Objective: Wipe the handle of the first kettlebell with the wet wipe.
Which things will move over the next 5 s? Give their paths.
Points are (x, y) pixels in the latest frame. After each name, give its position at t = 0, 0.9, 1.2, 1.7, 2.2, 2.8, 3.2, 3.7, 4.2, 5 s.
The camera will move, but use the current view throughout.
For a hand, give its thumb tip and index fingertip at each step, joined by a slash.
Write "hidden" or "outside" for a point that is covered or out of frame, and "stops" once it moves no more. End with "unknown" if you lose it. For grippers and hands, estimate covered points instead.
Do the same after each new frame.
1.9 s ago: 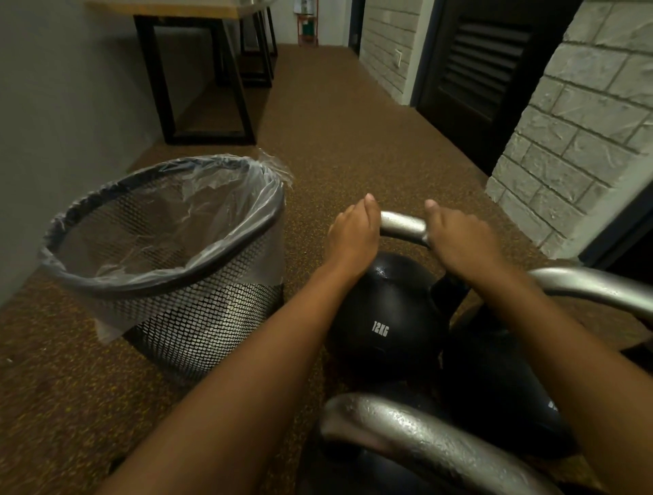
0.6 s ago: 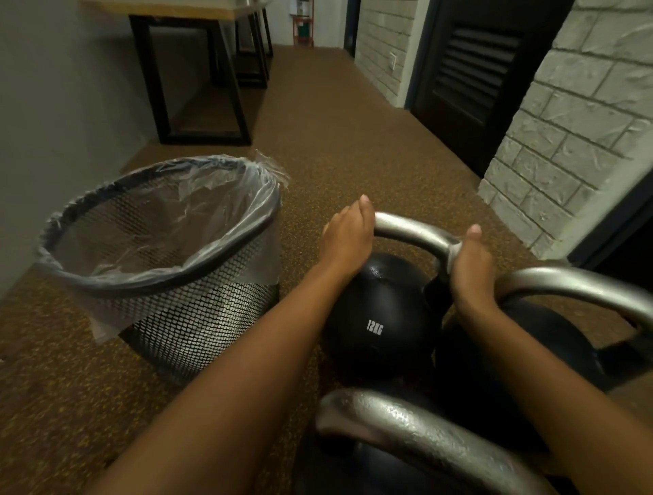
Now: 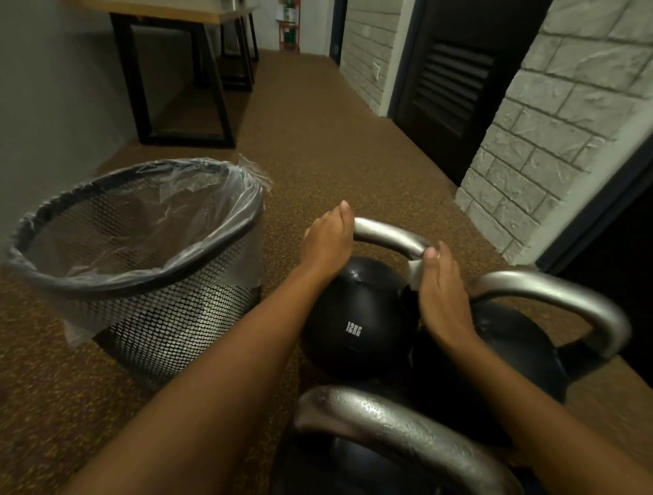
white wet wipe: (415, 272) (423, 271) (390, 237) (414, 255) (420, 257) (427, 259) (431, 260) hidden hidden hidden
right hand: (427, 248)/(435, 236) (413, 264)/(445, 230) (390, 251)/(391, 213) (396, 244)/(415, 232) (372, 193)/(379, 229) (352, 205)/(364, 219) (445, 215)/(412, 237) (387, 222)/(388, 224) (348, 231)/(367, 206) (404, 227)/(402, 228)

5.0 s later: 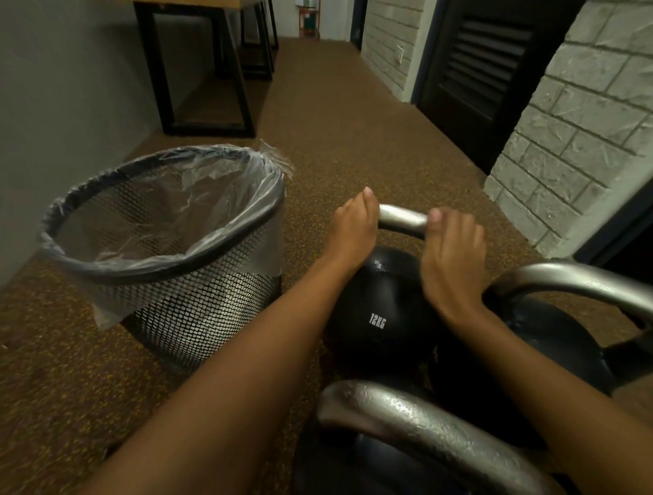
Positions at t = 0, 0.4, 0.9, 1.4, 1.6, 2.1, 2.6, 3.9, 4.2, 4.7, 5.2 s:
white wet wipe: hidden (447, 246) (435, 239) (446, 245) (450, 248) hidden hidden (458, 254) (439, 257) (451, 245) (428, 229)
right hand: (434, 214)/(431, 216) (462, 201)/(437, 238) (440, 186)/(423, 232) (451, 221)/(449, 221) (472, 192)/(434, 236) (427, 174)/(420, 227) (392, 182)/(396, 209) (495, 212)/(442, 236) (456, 239)/(458, 220) (446, 260)/(470, 208) (432, 244)/(425, 210)

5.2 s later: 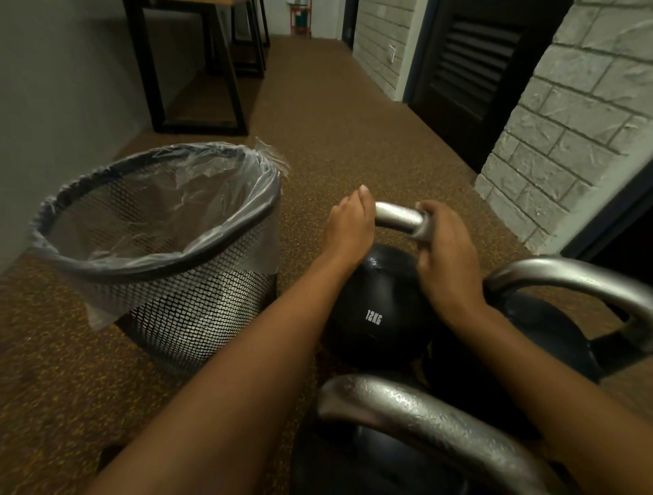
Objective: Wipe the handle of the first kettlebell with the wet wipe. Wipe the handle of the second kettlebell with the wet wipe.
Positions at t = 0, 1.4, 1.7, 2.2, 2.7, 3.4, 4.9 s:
white wet wipe: (422, 227) (393, 223) (416, 219) (425, 236) (452, 251) (618, 263) (589, 289)
left hand: (364, 184)/(371, 207) (362, 186)/(367, 200) (363, 185)/(367, 203) (362, 185)/(369, 206) (391, 202)/(370, 191) (636, 254)/(631, 255) (589, 283)/(600, 243)
right hand: (427, 241)/(420, 208) (398, 230)/(393, 192) (395, 210)/(408, 220) (429, 206)/(421, 228) (455, 236)/(453, 222) (651, 231)/(631, 206) (637, 271)/(611, 282)

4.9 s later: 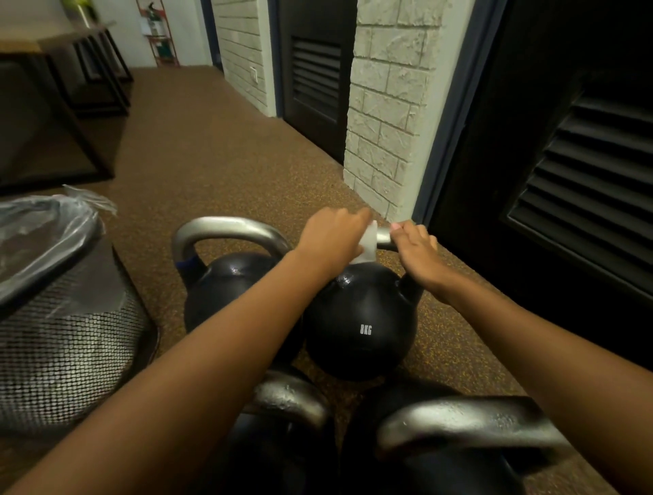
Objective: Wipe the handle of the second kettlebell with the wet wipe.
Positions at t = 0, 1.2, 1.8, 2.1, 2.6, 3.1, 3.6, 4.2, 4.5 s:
white wet wipe: (367, 244) (338, 260) (325, 252) (324, 253) (344, 244) (357, 242) (369, 243) (385, 244) (362, 234)
left hand: (365, 240)/(365, 209) (336, 252)/(326, 216) (325, 214)/(340, 235) (333, 207)/(346, 228) (343, 216)/(342, 219) (359, 208)/(353, 222) (367, 216)/(365, 213) (381, 217)/(374, 218) (356, 217)/(352, 221)

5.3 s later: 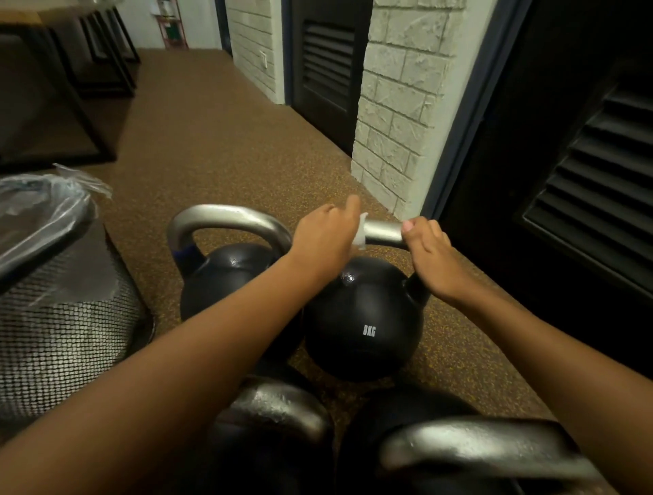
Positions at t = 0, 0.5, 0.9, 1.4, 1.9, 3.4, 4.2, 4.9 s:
white wet wipe: (360, 232) (349, 241) (346, 240) (342, 238) (359, 243) (386, 242) (339, 238) (352, 238)
left hand: (363, 237)/(352, 208) (354, 238)/(336, 211) (353, 231)/(348, 208) (359, 245)/(347, 222) (374, 208)/(363, 224) (390, 219)/(385, 215) (351, 251)/(327, 225) (358, 243)/(345, 214)

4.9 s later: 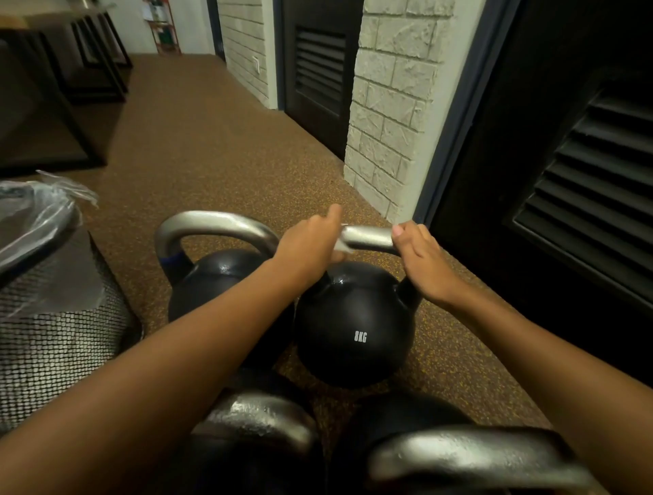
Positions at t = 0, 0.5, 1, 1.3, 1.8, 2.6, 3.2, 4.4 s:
white wet wipe: (342, 244) (354, 248) (363, 250) (386, 243) (368, 240) (392, 249) (378, 247) (333, 252)
left hand: (348, 249)/(335, 220) (371, 212)/(366, 227) (361, 224)/(360, 221) (368, 227)/(366, 218) (355, 224)/(350, 219) (379, 223)/(373, 219) (376, 220)/(369, 224) (343, 253)/(316, 243)

